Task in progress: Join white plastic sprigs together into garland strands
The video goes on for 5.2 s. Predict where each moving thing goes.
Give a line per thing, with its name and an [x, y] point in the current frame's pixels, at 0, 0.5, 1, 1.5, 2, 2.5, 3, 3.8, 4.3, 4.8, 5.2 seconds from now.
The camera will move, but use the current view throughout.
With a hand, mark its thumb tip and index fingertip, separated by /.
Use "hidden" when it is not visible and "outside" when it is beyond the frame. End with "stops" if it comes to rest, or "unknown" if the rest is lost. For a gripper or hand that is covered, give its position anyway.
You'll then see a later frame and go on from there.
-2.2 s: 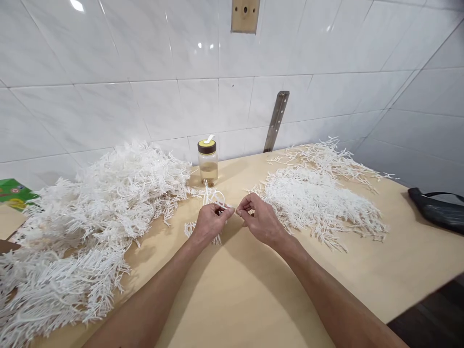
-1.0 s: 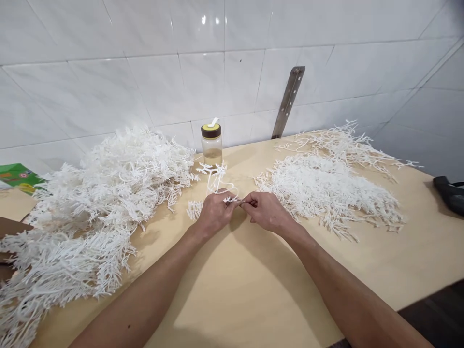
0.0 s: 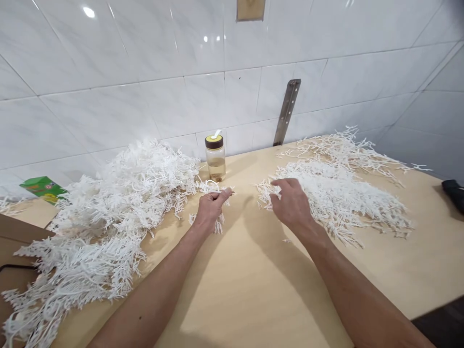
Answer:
white plastic branched garland strand: [215, 203] [212, 202] [213, 201] [213, 200] [212, 201] [211, 202] [213, 202] [205, 201] [209, 202] stops
small white plastic sprig: [274, 190] [240, 199] [242, 202] [239, 204] [238, 203] hidden hidden hidden hidden hidden hidden
right hand: [269, 194]/[267, 190] [238, 199]/[242, 208] [242, 205]/[244, 211] [244, 206]/[245, 210] [244, 204]/[245, 210] [277, 186]/[276, 186] [242, 206]/[244, 212] [253, 200]/[252, 202] [238, 204]/[240, 213] [240, 211]/[242, 214] [240, 207]/[242, 213]

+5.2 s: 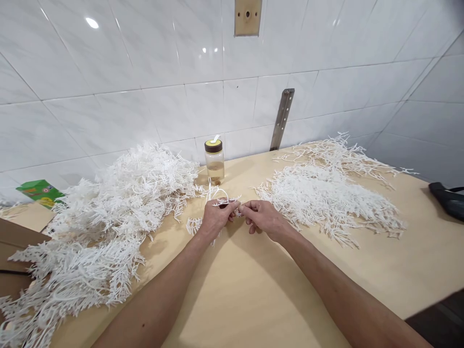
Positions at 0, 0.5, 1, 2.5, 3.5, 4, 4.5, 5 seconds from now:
white plastic branched garland strand: [210, 204] [212, 204] [212, 204] [216, 205] [221, 210] [223, 205] [235, 201] [234, 206]
left hand: [241, 202]/[237, 208] [242, 203]/[238, 209] [240, 197]/[236, 204] [248, 202]/[244, 209] [249, 216]/[251, 221] [253, 230]/[261, 220] [228, 199]/[228, 202] [238, 212]/[238, 216]
right hand: [239, 209]/[241, 215] [242, 213]/[242, 217] [250, 207]/[250, 209] [279, 191]/[276, 189] [270, 193]/[267, 195] [246, 203]/[244, 208] [255, 192]/[251, 195] [255, 190]/[252, 192]

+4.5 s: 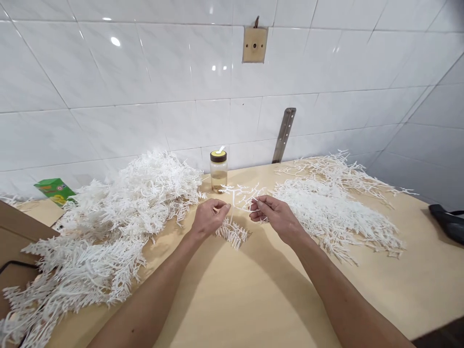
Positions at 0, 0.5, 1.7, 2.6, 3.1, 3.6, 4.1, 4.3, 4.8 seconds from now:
left hand: [230, 207]/[230, 210] [239, 220]/[239, 224] [244, 201]/[241, 203] [238, 200]/[235, 210] [243, 198]/[238, 208] [247, 202]/[242, 210] [243, 200]/[241, 204] stops
right hand: [256, 202]/[252, 205] [256, 200]/[253, 202] [236, 218]/[230, 217] [252, 204]/[250, 209] [254, 202]/[255, 212] [256, 201]/[255, 209] stops

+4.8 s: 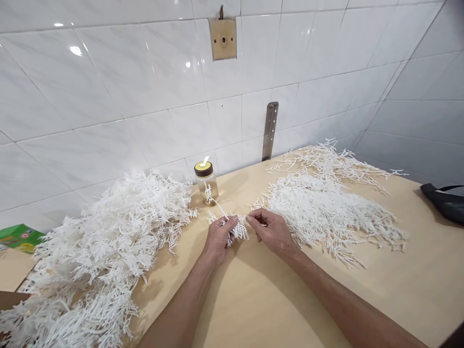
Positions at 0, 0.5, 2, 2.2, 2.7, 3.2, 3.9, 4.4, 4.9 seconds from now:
left hand: [239, 216]/[237, 223] [240, 215]/[237, 224] [245, 220]/[241, 226] [245, 219]/[243, 226] [241, 218]/[236, 226] [240, 218]/[239, 228] [245, 220]/[240, 229] [239, 217]/[236, 225] [246, 222]/[243, 230]
right hand: [248, 218]/[248, 222] [247, 220]/[248, 224] [250, 222]/[250, 226] [249, 224]/[251, 229] [244, 229]/[246, 232] [258, 217]/[258, 215] [250, 225]/[250, 231] [253, 234]/[253, 235] [254, 221]/[250, 222]

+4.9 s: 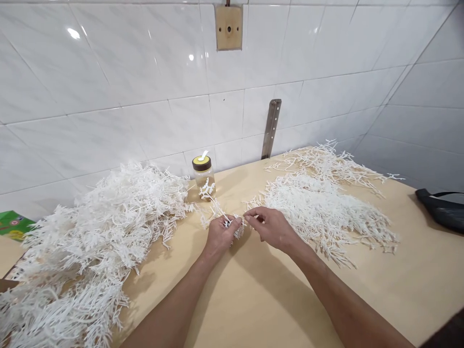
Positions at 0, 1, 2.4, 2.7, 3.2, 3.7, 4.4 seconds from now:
white plastic branched garland strand: [225, 218] [221, 215] [230, 222] [230, 223] [230, 222] [230, 223] [235, 226]
small white plastic sprig: hidden hidden hidden hidden hidden [265, 206] [248, 224]
left hand: [242, 218]/[238, 226] [239, 219]/[236, 225] [246, 225]/[244, 231] [246, 222]/[243, 228] [243, 218]/[240, 226] [246, 221]/[243, 230] [251, 224]/[245, 230]
right hand: [250, 217]/[245, 219] [247, 223]/[249, 227] [252, 223]/[248, 227] [250, 221]/[247, 225] [247, 221]/[245, 226] [270, 207]/[266, 206] [251, 223]/[248, 226]

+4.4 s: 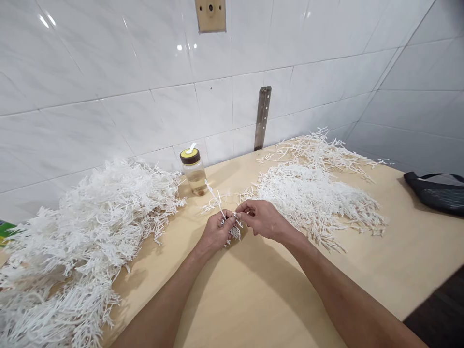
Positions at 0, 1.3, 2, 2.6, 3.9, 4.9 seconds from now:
left hand: [240, 216]/[236, 223] [243, 222]/[238, 230] [239, 221]/[233, 227] [238, 216]/[233, 224] [232, 209]/[234, 214] [235, 212]/[234, 219]
right hand: [241, 215]/[238, 218] [242, 220]/[246, 228] [257, 202]/[253, 206] [239, 216]/[238, 223] [239, 208]/[240, 212] [239, 208]/[239, 214]

